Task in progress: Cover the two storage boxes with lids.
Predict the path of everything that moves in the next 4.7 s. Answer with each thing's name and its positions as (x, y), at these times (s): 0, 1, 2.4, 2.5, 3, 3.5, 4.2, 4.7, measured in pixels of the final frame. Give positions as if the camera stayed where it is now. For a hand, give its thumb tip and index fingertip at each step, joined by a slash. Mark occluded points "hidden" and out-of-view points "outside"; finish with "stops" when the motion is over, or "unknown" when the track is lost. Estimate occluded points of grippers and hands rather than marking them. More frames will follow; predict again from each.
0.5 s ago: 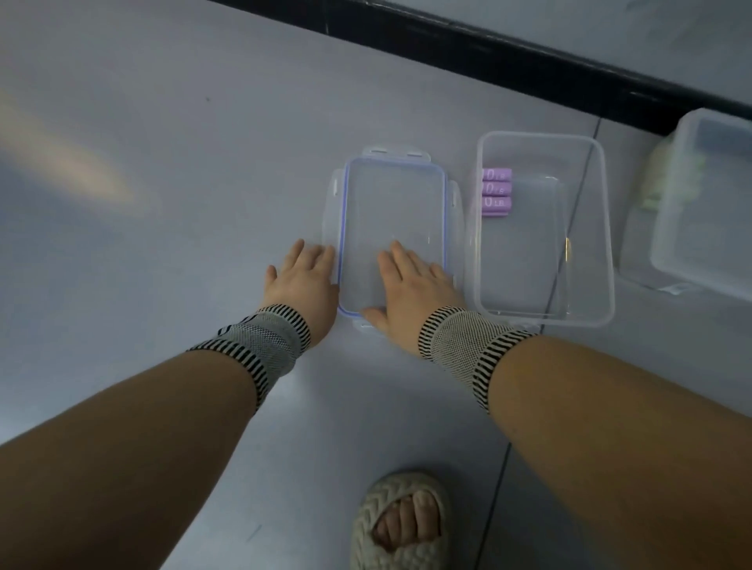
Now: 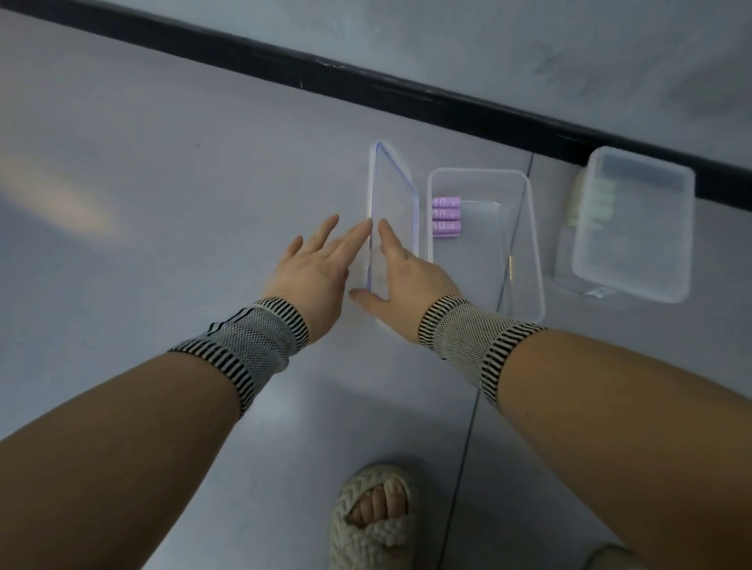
clear lid with blue seal: (392, 233) (486, 228) (488, 235) (492, 237) (490, 241) stops
left hand: (333, 269)/(361, 206) (479, 306)/(476, 248) (455, 289)/(436, 236) (454, 293)/(437, 240) (447, 289)/(440, 242) (480, 281)/(467, 233) (480, 289)/(465, 236) (448, 247)/(414, 214)
right hand: (351, 286)/(379, 211) (547, 270)/(556, 233) (556, 266)/(565, 259) (554, 265)/(568, 259) (548, 280)/(553, 254) (511, 277)/(537, 240) (538, 260)/(537, 240) (482, 259)/(507, 219)

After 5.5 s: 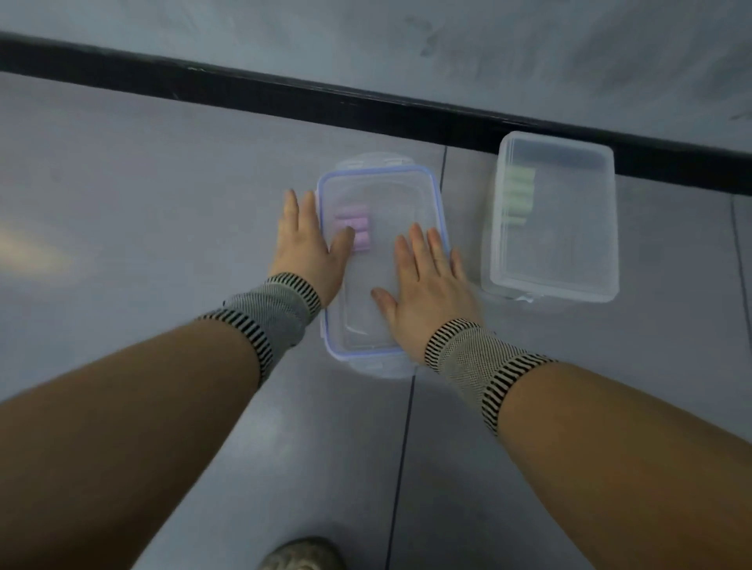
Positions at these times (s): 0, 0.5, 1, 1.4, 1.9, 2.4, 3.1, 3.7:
clear lid with blue seal: (384, 261) (395, 256) (392, 263) (387, 254) (387, 259) (389, 256) (431, 190) (445, 179)
clear box with purple rolls: (383, 264) (383, 264) (383, 264) (383, 264) (383, 264) (389, 262) (430, 198) (443, 188)
lidded clear box with green rolls: (552, 220) (552, 220) (552, 220) (552, 220) (552, 220) (552, 220) (549, 215) (559, 202)
left hand: (343, 227)/(302, 189) (360, 218)/(324, 173) (357, 222)/(319, 177) (348, 212)/(321, 171) (391, 363)/(372, 271) (379, 344)/(372, 265) (390, 267)/(407, 194) (408, 258)/(425, 183)
right hand: (378, 284)/(402, 232) (366, 183)/(378, 147) (361, 187)/(374, 162) (365, 184)/(380, 139) (388, 359)/(397, 269) (387, 343)/(397, 261) (439, 280)/(487, 195) (490, 289)/(536, 211)

